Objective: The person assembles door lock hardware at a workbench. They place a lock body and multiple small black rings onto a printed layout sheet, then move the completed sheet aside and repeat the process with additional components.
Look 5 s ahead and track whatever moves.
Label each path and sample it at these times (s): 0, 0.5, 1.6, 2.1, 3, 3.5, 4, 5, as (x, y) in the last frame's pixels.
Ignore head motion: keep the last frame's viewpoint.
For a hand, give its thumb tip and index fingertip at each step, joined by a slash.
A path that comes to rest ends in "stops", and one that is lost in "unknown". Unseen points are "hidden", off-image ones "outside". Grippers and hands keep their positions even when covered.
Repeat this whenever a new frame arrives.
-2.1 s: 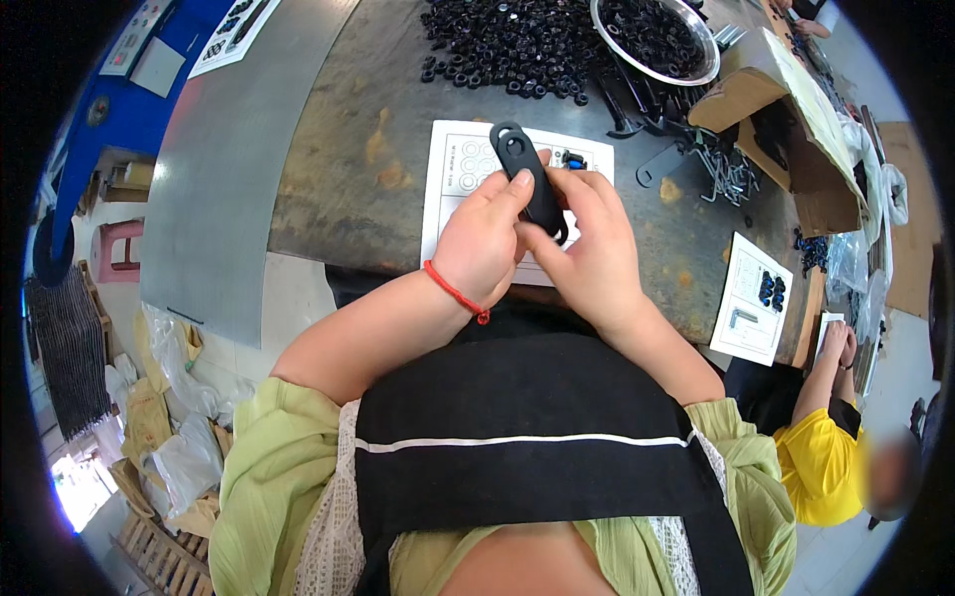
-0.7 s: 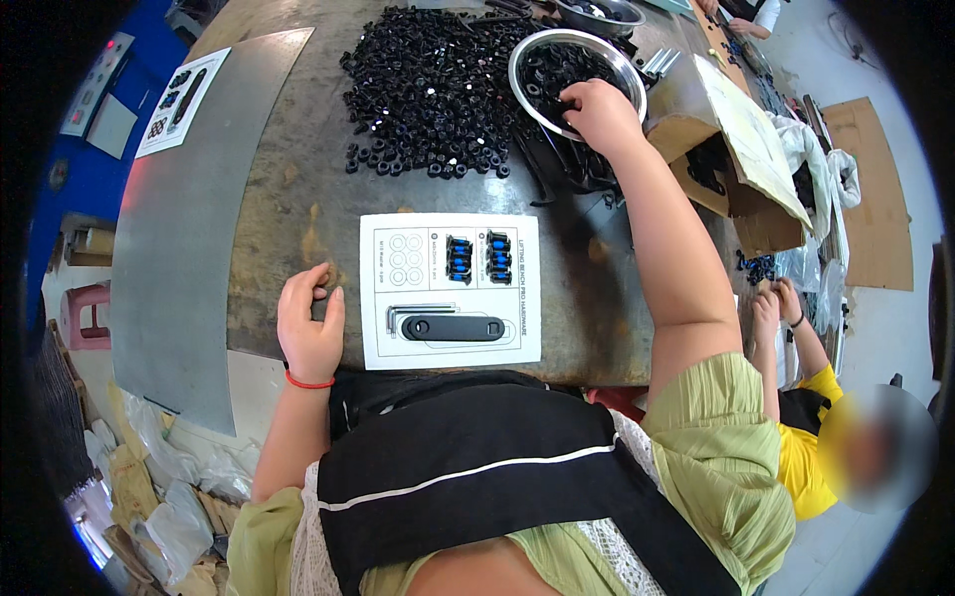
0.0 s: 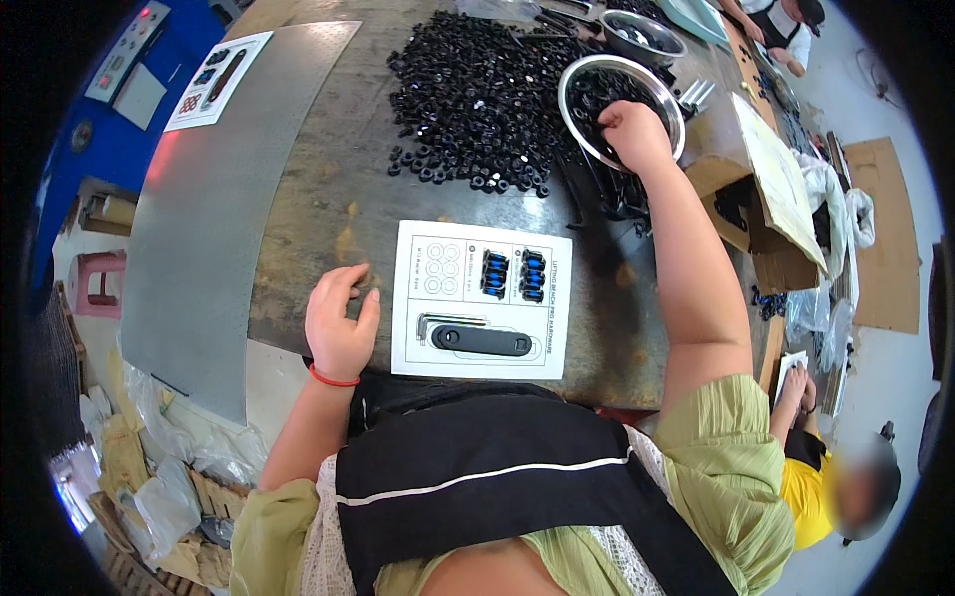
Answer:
bunch of four black washers: (603, 122) (533, 170) (446, 252) (443, 257) stops
pair of black washers: hidden hidden hidden hidden hidden (605, 129) (604, 133) (435, 284)
left hand: (370, 296)/(365, 271) (376, 274)/(370, 247) (437, 261)/(433, 252) (435, 260)/(431, 251) (414, 235)/(408, 225) (413, 231)/(410, 222) (439, 228)/(433, 207) (428, 280)/(430, 268)
right hand: (608, 130)/(597, 118) (541, 174)/(536, 162) (470, 265)/(468, 250) (456, 262)/(465, 259) (594, 127)/(597, 121) (611, 129)/(611, 119) (607, 130)/(610, 121) (455, 281)/(457, 273)

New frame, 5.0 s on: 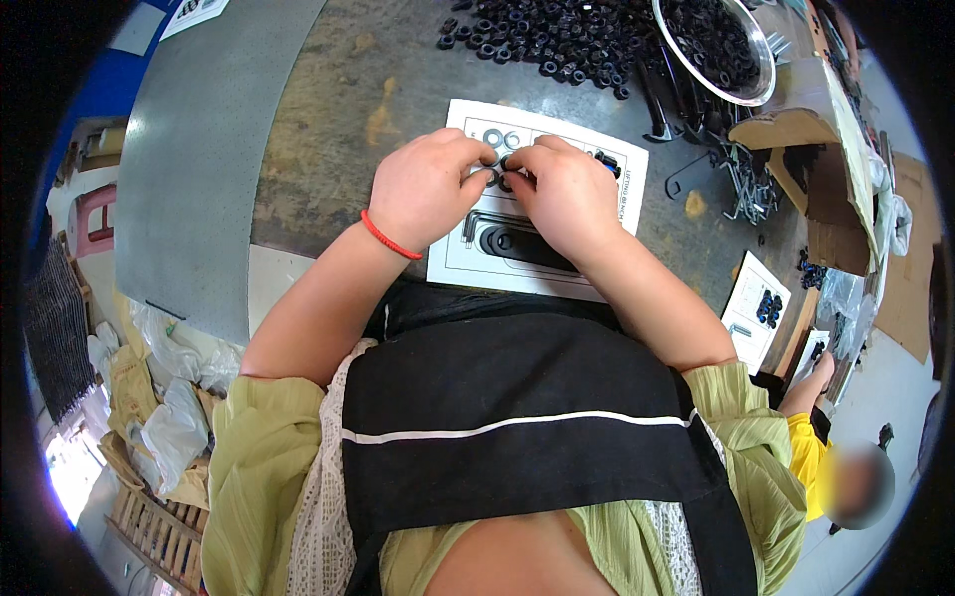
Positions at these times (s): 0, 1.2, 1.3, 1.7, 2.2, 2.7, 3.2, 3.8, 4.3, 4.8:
printed hardware layout sheet: (519, 209) (539, 203) (538, 202) (516, 198) (322, 75) outside outside outside outside outside
pair of black washers: (498, 177) outside stops
left hand: (480, 173)/(485, 160) (478, 267)/(447, 180) (463, 254)/(441, 177) (383, 251)/(413, 181) (187, 202)/(219, 126) (222, 52)/(253, 32) (235, 16)/(271, 5) (266, 18)/(230, 7) unknown
right hand: (513, 178)/(516, 170) (606, 282)/(629, 231) (603, 279)/(629, 227) (605, 254)/(622, 201) (471, 38)/outside outside outside outside outside outside

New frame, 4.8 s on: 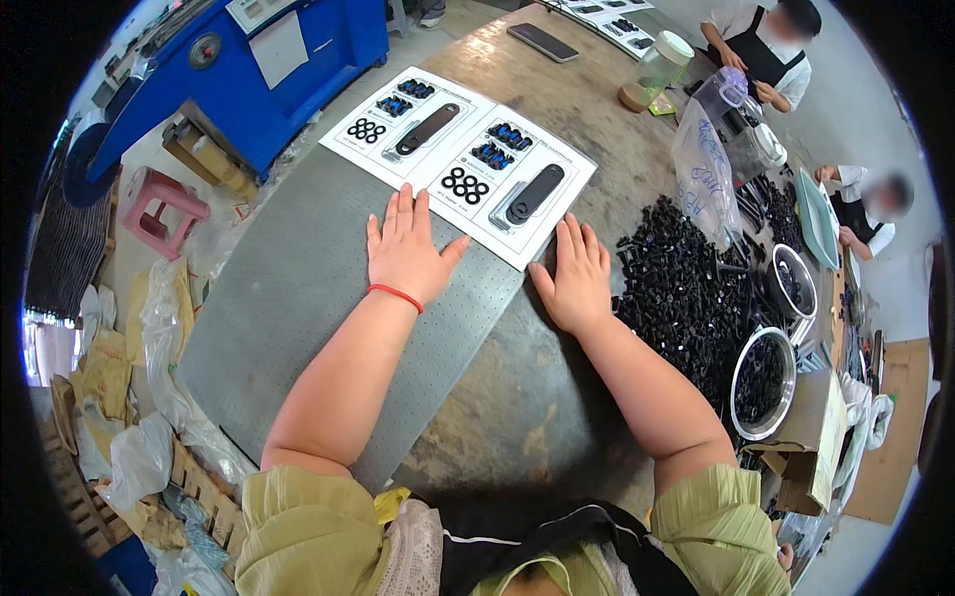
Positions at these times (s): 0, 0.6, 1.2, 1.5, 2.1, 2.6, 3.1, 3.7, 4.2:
printed hardware layout sheet: hidden hidden (735, 574) (718, 549) (712, 539) (598, 503) (538, 456) (518, 436) (572, 490)
printed hardware layout sheet: (717, 557) (717, 557) (717, 557) (717, 557) (717, 557) (717, 557) (714, 553) (694, 534) (656, 523)
left hand: (460, 240)/(416, 193) (458, 241)/(417, 194) (666, 479)/(695, 468) (704, 540)/(696, 531) (680, 531)/(678, 516) (524, 480)/(524, 469) (476, 451)/(476, 436) (465, 444)/(463, 418) (568, 553)/(598, 545)
right hand: (535, 266)/(566, 223) (526, 268)/(568, 223) (740, 538)/(746, 530) (730, 559)/(733, 554) (721, 552)/(725, 545) (632, 520)/(638, 510) (727, 535)/(736, 531) (720, 557)/(727, 553) (685, 543)/(697, 534)

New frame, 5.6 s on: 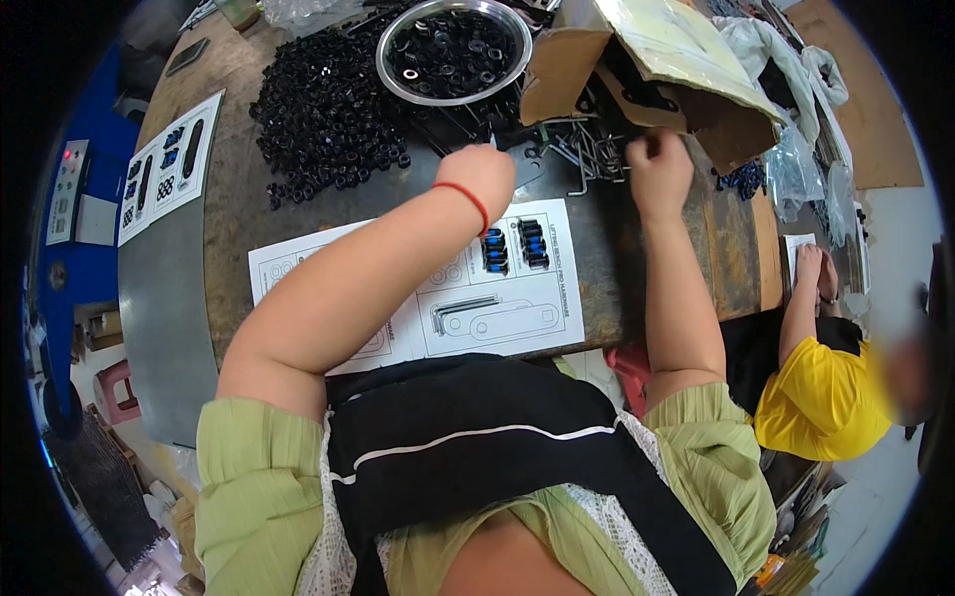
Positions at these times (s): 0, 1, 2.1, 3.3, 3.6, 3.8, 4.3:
black oblong metal plate: (515, 164) (337, 254) (324, 343) stops
bunch of four black washers: hidden hidden hidden hidden (444, 56) (393, 91) (283, 257)
left hand: (501, 195)/(488, 180) (329, 262)/(355, 253) (309, 359)/(295, 350) (244, 330)/(243, 330) (232, 327)/(231, 325) (235, 311)/(231, 306) (288, 278)/(281, 264)
right hand: (637, 139)/(643, 137) (392, 305)/(382, 296) (363, 348)/(346, 328) (453, 86)/(446, 83) (452, 62)/(448, 55) (399, 96)/(399, 81) (295, 256)/(296, 240)

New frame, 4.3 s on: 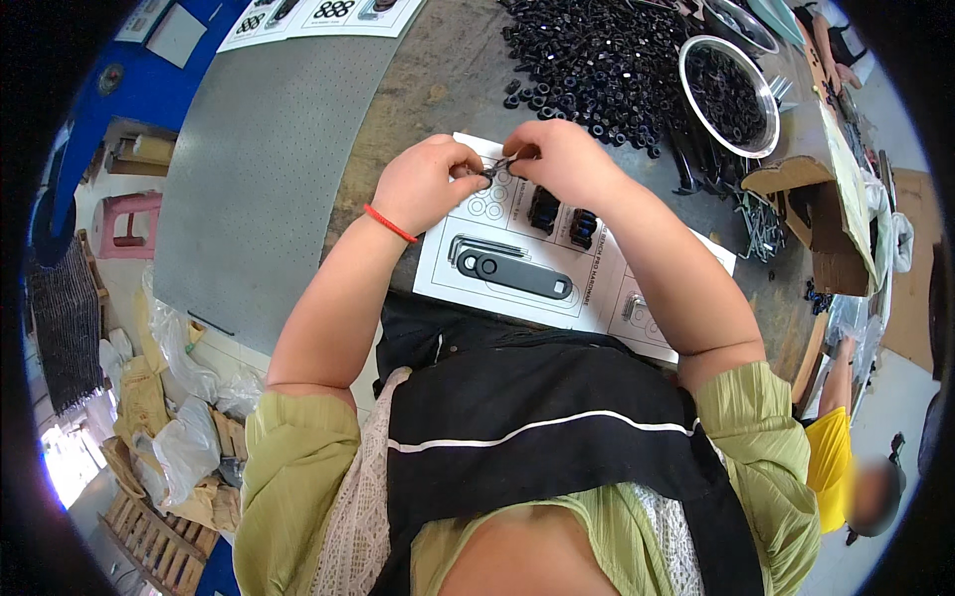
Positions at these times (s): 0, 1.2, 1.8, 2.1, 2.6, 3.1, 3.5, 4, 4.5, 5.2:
bunch of four black washers: (497, 165) (483, 174) (495, 179) (491, 183) stops
pair of black washers: hidden hidden hidden hidden hidden hidden hidden (754, 100) (500, 170) (485, 209)
left hand: (477, 187)/(473, 168) (473, 175)/(463, 154) (479, 181)/(477, 171) (478, 183)/(480, 177) (456, 163)/(456, 145) (452, 158)/(448, 149) (444, 149)/(439, 145) (444, 146)/(441, 141) (482, 173)/(479, 161) (475, 200)/(477, 190)
right hand: (507, 172)/(509, 155) (580, 152)/(579, 145) (515, 189)/(514, 174) (507, 190)/(512, 182) (687, 95)/(685, 88) (708, 103)/(710, 107) (706, 88)/(709, 88) (718, 96)/(720, 92) (512, 180)/(514, 169) (501, 212)/(505, 199)

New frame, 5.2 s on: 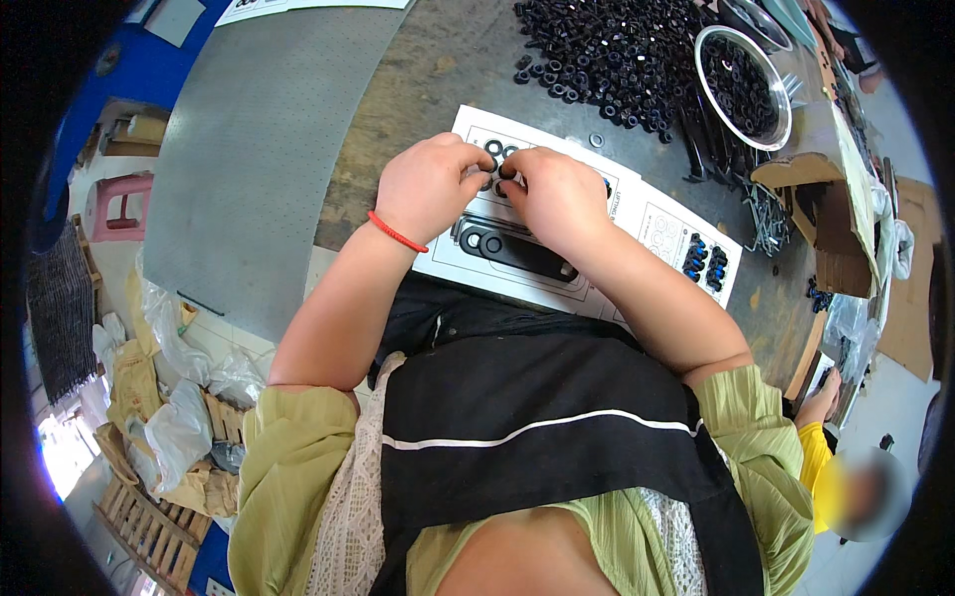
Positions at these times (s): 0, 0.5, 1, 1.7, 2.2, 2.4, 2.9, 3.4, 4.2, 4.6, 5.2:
printed hardware layout sheet: (518, 215) (518, 215) (519, 211) (421, 199) (357, 204) (363, 202) (340, 192) (292, 155) (255, 111) (238, 94) (239, 92)
pair of black washers: (494, 183) (249, 257) stops
left hand: (481, 176)/(483, 165) (441, 215)/(430, 182) (416, 277)/(411, 287) (372, 310)/(368, 302) (353, 323)/(340, 333) (320, 318)/(282, 301) (320, 295)/(263, 254) (292, 247)/(236, 228) (251, 188)/(205, 182) (231, 163)/(191, 161) unknown
right hand: (508, 189)/(512, 176) (601, 183)/(607, 158) (616, 213)/(630, 169) (487, 152)/(482, 103) (401, 129)/(396, 80) (458, 204)/(443, 128) (450, 189)/(434, 138) (384, 121)/(374, 110) (328, 76)/(322, 59) (297, 62)/(291, 45) (270, 118)/(254, 90)

